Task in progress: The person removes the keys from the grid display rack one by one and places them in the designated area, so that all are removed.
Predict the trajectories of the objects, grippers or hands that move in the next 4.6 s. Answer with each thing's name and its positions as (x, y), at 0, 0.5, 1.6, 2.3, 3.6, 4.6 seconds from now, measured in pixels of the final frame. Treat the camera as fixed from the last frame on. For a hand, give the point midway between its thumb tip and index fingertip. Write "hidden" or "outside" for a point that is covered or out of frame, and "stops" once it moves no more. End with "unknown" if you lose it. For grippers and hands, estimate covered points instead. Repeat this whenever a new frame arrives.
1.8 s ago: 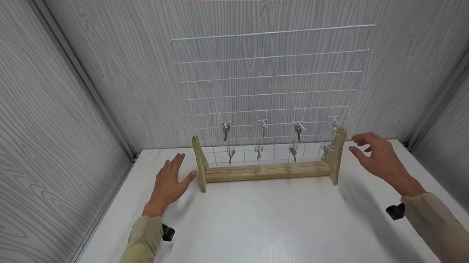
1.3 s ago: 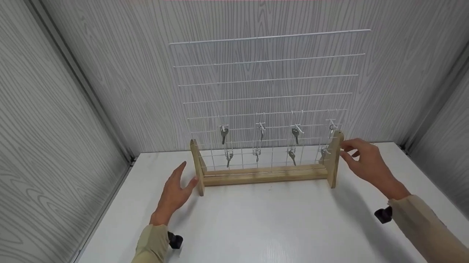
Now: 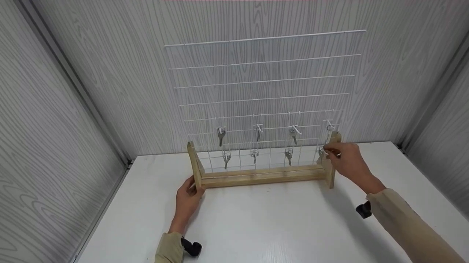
silver key on a small ring: (320, 155) (321, 155) (327, 160) (329, 162) (289, 172) (259, 186)
right hand: (322, 147) (322, 148) (326, 151) (326, 153) (288, 160) (255, 174)

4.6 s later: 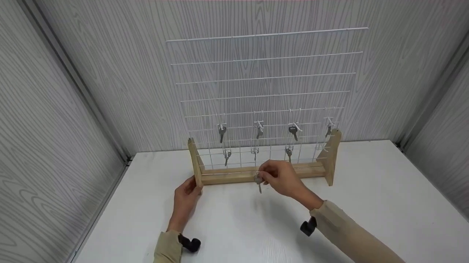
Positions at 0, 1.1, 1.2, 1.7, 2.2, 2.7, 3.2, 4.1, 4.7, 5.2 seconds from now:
silver key on a small ring: (259, 183) (239, 200) (237, 201) (233, 205) stops
right hand: (255, 170) (236, 185) (235, 187) (229, 192) (229, 196) (228, 197) (229, 195) (247, 177) (273, 160) (287, 147)

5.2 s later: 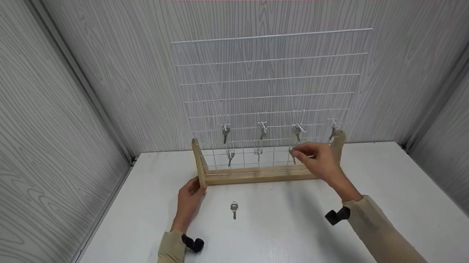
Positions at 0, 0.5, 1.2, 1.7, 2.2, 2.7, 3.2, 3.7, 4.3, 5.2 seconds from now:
silver key on a small ring: (292, 155) (292, 155) (293, 154) (294, 154) (295, 156) (297, 159) (296, 162) (288, 166) (273, 171) (259, 183)
right hand: (290, 148) (296, 142) (293, 146) (293, 145) (294, 147) (295, 149) (294, 152) (286, 156) (271, 161) (256, 173)

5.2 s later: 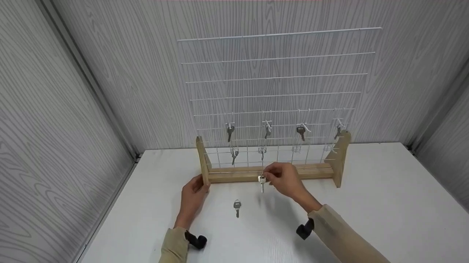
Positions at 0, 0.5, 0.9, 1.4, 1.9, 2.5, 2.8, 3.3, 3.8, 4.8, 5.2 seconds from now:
silver key on a small ring: (262, 182) (255, 192) (250, 200) (246, 204) (246, 207) stops
right hand: (260, 171) (253, 181) (249, 187) (245, 191) (244, 194) (242, 196) (242, 195) (243, 191) (250, 179) (261, 159) (263, 151)

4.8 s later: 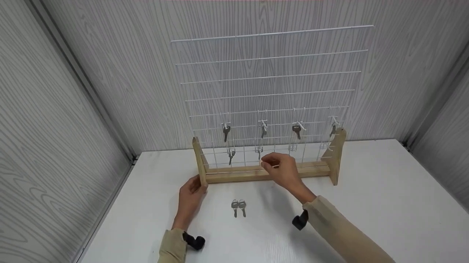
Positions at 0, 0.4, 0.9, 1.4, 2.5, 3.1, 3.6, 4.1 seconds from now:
silver key on a small ring: (259, 153) (259, 153) (260, 153) (259, 154) (262, 156) (264, 159) (265, 166) (263, 172)
right hand: (258, 158) (259, 150) (258, 145) (258, 146) (260, 148) (261, 151) (263, 156) (262, 162)

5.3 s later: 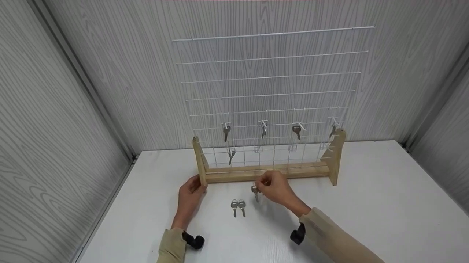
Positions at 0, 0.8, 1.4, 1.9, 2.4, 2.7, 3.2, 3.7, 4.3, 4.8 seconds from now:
silver key on a small ring: (255, 191) (251, 200) (251, 205) stops
right hand: (253, 180) (249, 189) (247, 192) (247, 194) (248, 194) (248, 192) (244, 181) (236, 169) (231, 159) (230, 150)

